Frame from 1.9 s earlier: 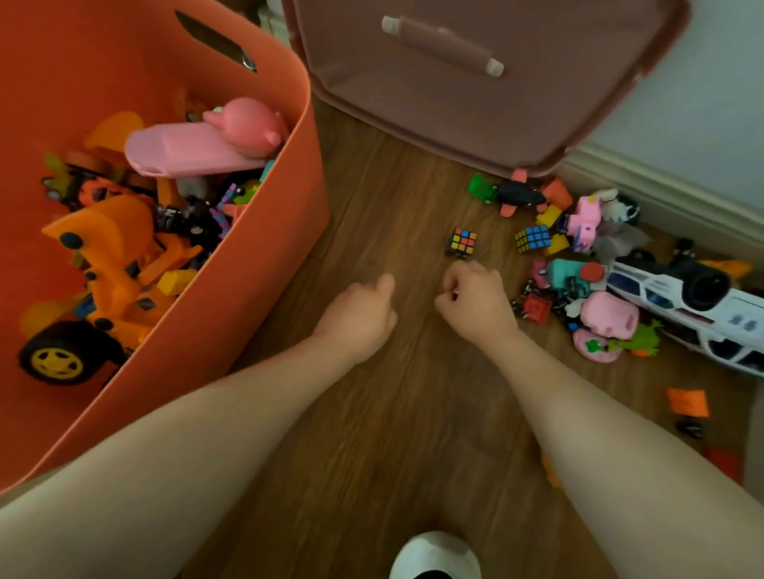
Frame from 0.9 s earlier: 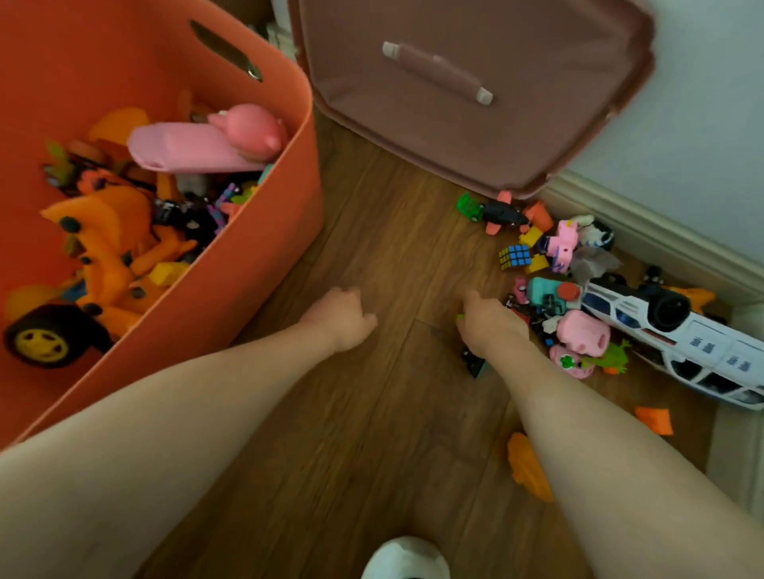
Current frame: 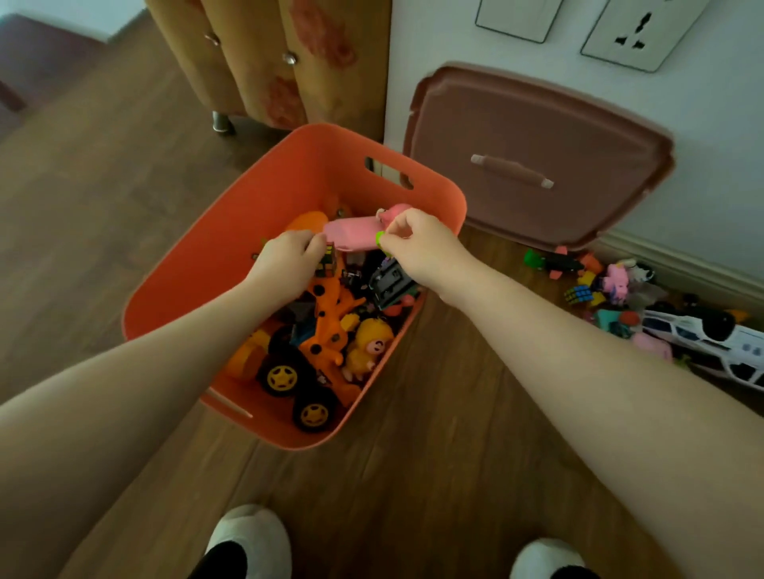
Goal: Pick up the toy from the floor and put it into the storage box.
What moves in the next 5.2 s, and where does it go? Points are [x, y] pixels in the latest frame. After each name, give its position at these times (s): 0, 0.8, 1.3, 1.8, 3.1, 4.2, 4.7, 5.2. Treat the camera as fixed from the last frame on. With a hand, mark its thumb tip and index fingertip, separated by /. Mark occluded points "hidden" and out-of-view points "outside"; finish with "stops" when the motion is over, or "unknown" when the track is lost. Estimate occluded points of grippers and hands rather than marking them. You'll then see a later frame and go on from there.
dark teal toy vehicle: [389, 281] [362, 306] stops
teal toy camera: [612, 320] [612, 320] [612, 320] [612, 320] [612, 320] [518, 350] [461, 235] [391, 250]
bunch of small red and pink toys: [591, 345] [591, 345] [591, 345] hidden [536, 334] [507, 328] [387, 289] [387, 289]
left hand: [321, 233]/[311, 260] [542, 285]/[558, 271] [554, 340]/[572, 314] [595, 354]/[597, 302] [559, 341]/[561, 336] [546, 296]/[549, 313] [405, 194]/[409, 204] [369, 234]/[382, 211]
right hand: [380, 230]/[386, 239] [562, 319]/[562, 298] [650, 381]/[632, 365] [620, 348]/[625, 316] [632, 352]/[630, 338] [509, 328]/[528, 343] [494, 186]/[455, 238] [445, 192]/[425, 212]

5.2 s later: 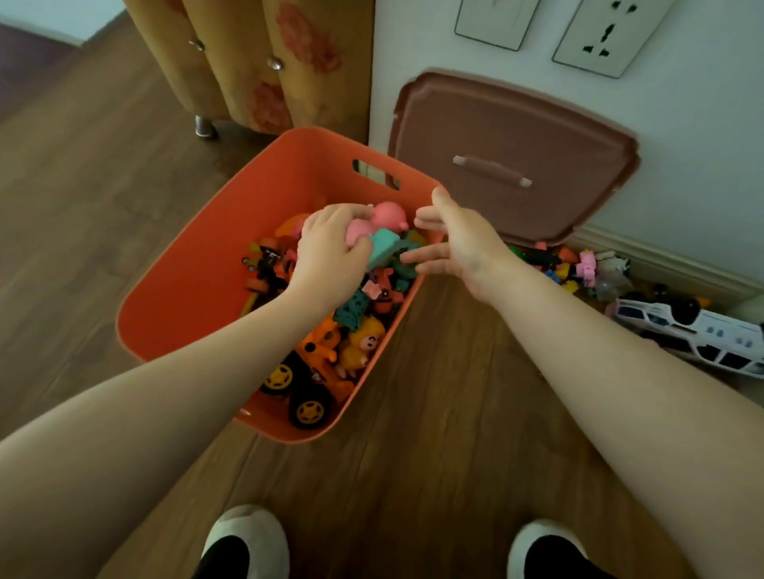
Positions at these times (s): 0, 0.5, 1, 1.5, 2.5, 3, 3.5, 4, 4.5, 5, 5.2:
mini puzzle cube: [552, 280] [552, 280] [552, 280] [552, 280] [505, 295] [497, 283] [498, 285] [353, 371] stops
black and red toy plane: [541, 255] [541, 255] [541, 255] [541, 255] [538, 258] [501, 269] [529, 276] [420, 190] [389, 224] stops
red round piece: [532, 299] [532, 299] [532, 299] [532, 299] [511, 292] [499, 287] [498, 291] [350, 223] hidden hidden hidden
small white toy piece: [544, 301] [544, 301] [544, 301] [544, 301] [516, 284] [499, 274] [501, 267] hidden hidden hidden hidden
white brick: [600, 395] [600, 395] hidden hidden hidden hidden [547, 308] [430, 236] [367, 249] stops
left hand: [362, 232]/[374, 210] [561, 337]/[589, 282] [539, 348]/[549, 322] [520, 309]/[531, 275] [522, 294]/[523, 289] [496, 262]/[515, 269] [507, 249]/[534, 273] [350, 177]/[387, 198] [366, 214]/[372, 195] [527, 273]/[527, 249] [508, 276]/[507, 246]
right hand: [434, 191]/[414, 211] [613, 327]/[601, 331] [598, 398]/[583, 378] [540, 367]/[542, 355] [548, 254]/[567, 246] [500, 275]/[514, 262] [518, 274]/[523, 282] [399, 180]/[392, 205] [429, 207]/[407, 215] [582, 291]/[577, 287] [583, 274]/[574, 266]

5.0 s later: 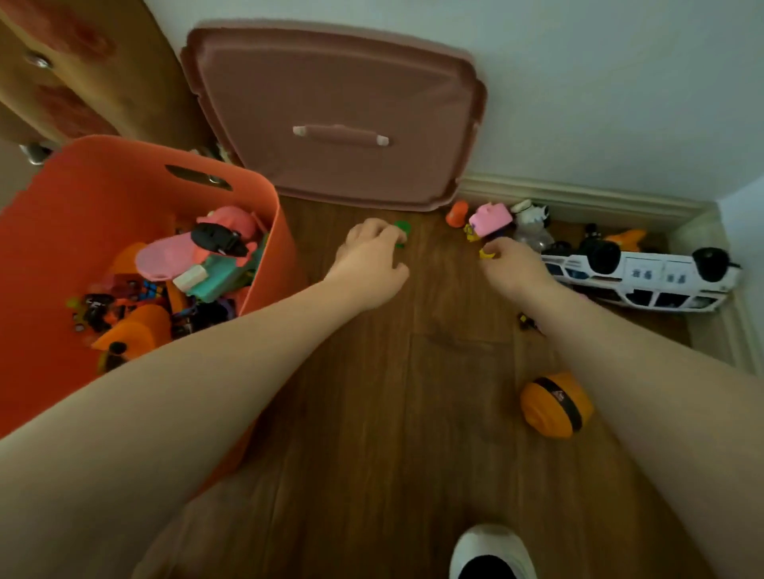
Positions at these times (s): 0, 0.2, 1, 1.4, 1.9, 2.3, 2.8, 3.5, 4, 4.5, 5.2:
translucent green toy: [403, 229] [403, 229] hidden hidden hidden hidden [390, 287] [144, 308] hidden hidden hidden
pink pig toy camera: [491, 218] [491, 218] [490, 228] [490, 233] [448, 250] [423, 260] [408, 285] [136, 265] [145, 290] stops
small orange cup: [457, 214] [457, 214] [476, 224] [484, 249] [495, 279] [481, 289] [461, 304] [220, 273] hidden hidden hidden
pink toy camera: [582, 317] [582, 317] [582, 317] [582, 317] [582, 317] [582, 317] [582, 317] [582, 317] [582, 317] [573, 335] [560, 358]
tiny white toy car: [519, 297] [519, 297] [519, 297] [519, 297] [519, 297] [519, 297] [519, 297] [519, 297] [519, 297] [519, 297] [516, 318]
black and white doll figure: [530, 215] [530, 215] [530, 215] [524, 228] [530, 235] [499, 250] stops
left hand: [404, 259]/[404, 228] [400, 260]/[397, 223] [421, 260]/[428, 242] [506, 263]/[509, 215] [466, 280]/[462, 260] [437, 278]/[438, 277] [429, 288]/[436, 284] [129, 309]/[166, 306] [220, 314]/[258, 288] [462, 341]/[476, 315] [537, 344]/[519, 291]
right hand: [482, 261]/[481, 254] [486, 238]/[481, 229] [487, 208]/[488, 195] [512, 252]/[514, 227] [490, 286]/[504, 247] [473, 281]/[471, 263] [452, 277]/[452, 281] [164, 220]/[176, 233] [337, 260]/[320, 228] [555, 322]/[542, 312] [551, 364]/[563, 334]

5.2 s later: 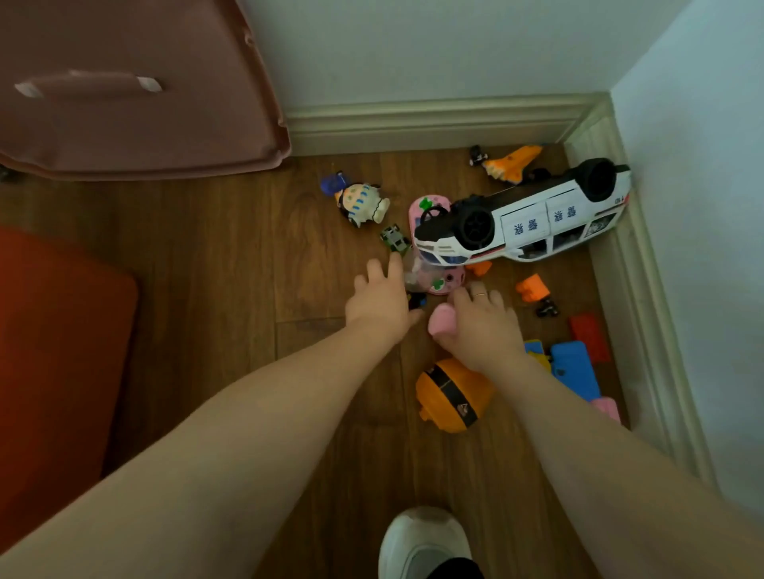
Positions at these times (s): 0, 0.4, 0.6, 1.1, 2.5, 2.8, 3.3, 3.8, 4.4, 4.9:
pink toy camera: [443, 320] [442, 339] [439, 319] [369, 312] outside outside outside stops
clear plastic capsule: [425, 272] [425, 272] [425, 272] [325, 303] outside outside hidden hidden hidden hidden
tiny white toy car: [401, 286] [397, 297] [394, 303] [329, 300] outside outside outside stops
yellow and blue toy camera: [536, 355] [536, 355] [536, 355] [536, 355] [536, 355] [536, 355] [536, 355] [536, 355] [505, 349] [492, 347]
left hand: [420, 307]/[395, 248] [423, 301]/[405, 269] [398, 316]/[387, 283] [334, 311]/[326, 296] outside outside outside [345, 372]/[362, 322] [426, 361]/[462, 311] [411, 358]/[423, 332]
right hand: [436, 327]/[451, 288] [435, 349]/[438, 322] [426, 330]/[438, 290] [352, 316]/[333, 251] outside outside [193, 352]/[158, 276] [520, 385]/[513, 335] [467, 385]/[481, 334] [465, 376]/[452, 348]

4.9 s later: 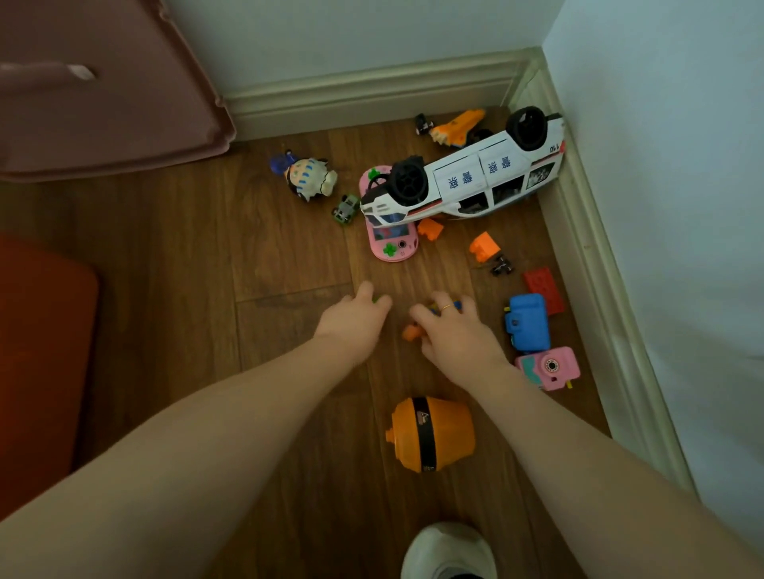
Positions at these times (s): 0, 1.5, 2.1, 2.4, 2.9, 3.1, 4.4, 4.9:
yellow and blue toy camera: [451, 309] outside outside stops
white toy police car: [466, 175] [466, 175] [466, 175] [466, 175] [466, 163] [473, 173] outside outside
left hand: [370, 326]/[382, 301] outside outside [199, 315]/[220, 257] [281, 274]/[293, 246] [276, 292]/[288, 270] outside outside
right hand: [423, 338]/[411, 313] outside [152, 294]/[144, 224] [411, 253]/[415, 184] [420, 196]/[403, 141] [418, 204]/[399, 150] outside outside

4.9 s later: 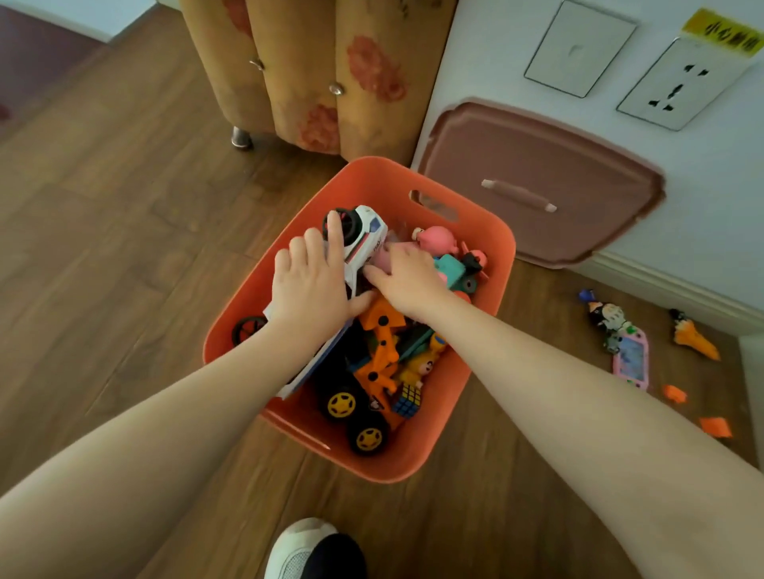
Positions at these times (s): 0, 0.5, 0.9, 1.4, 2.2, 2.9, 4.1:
white toy police car: [316, 298] [319, 287] [300, 279] stops
black and white doll figure: [606, 316] [606, 316] [606, 316] [606, 316] [608, 317] [558, 338] [587, 381]
small green toy car: [612, 344] [612, 344] [612, 344] [612, 344] [595, 349] [579, 353] [620, 385]
small blue toy car: [587, 296] [587, 296] [587, 296] [587, 296] [587, 296] [561, 309] [608, 401]
orange block: [715, 426] [715, 426] [715, 426] [715, 426] [715, 426] [680, 394] [681, 430]
small orange block: [674, 394] [674, 394] [674, 394] [674, 394] [674, 394] [661, 381] [662, 412]
left hand: [369, 285]/[328, 208] [364, 252]/[331, 184] [425, 248]/[437, 200] [630, 371]/[648, 351] [617, 361]/[644, 322] [577, 351]/[579, 335] [617, 394]/[627, 382]
right hand: [367, 264]/[379, 252] [402, 285]/[383, 256] [450, 276]/[433, 247] [677, 378]/[677, 352] [681, 409]/[699, 381] [662, 386]/[662, 376] [663, 416]/[662, 394]

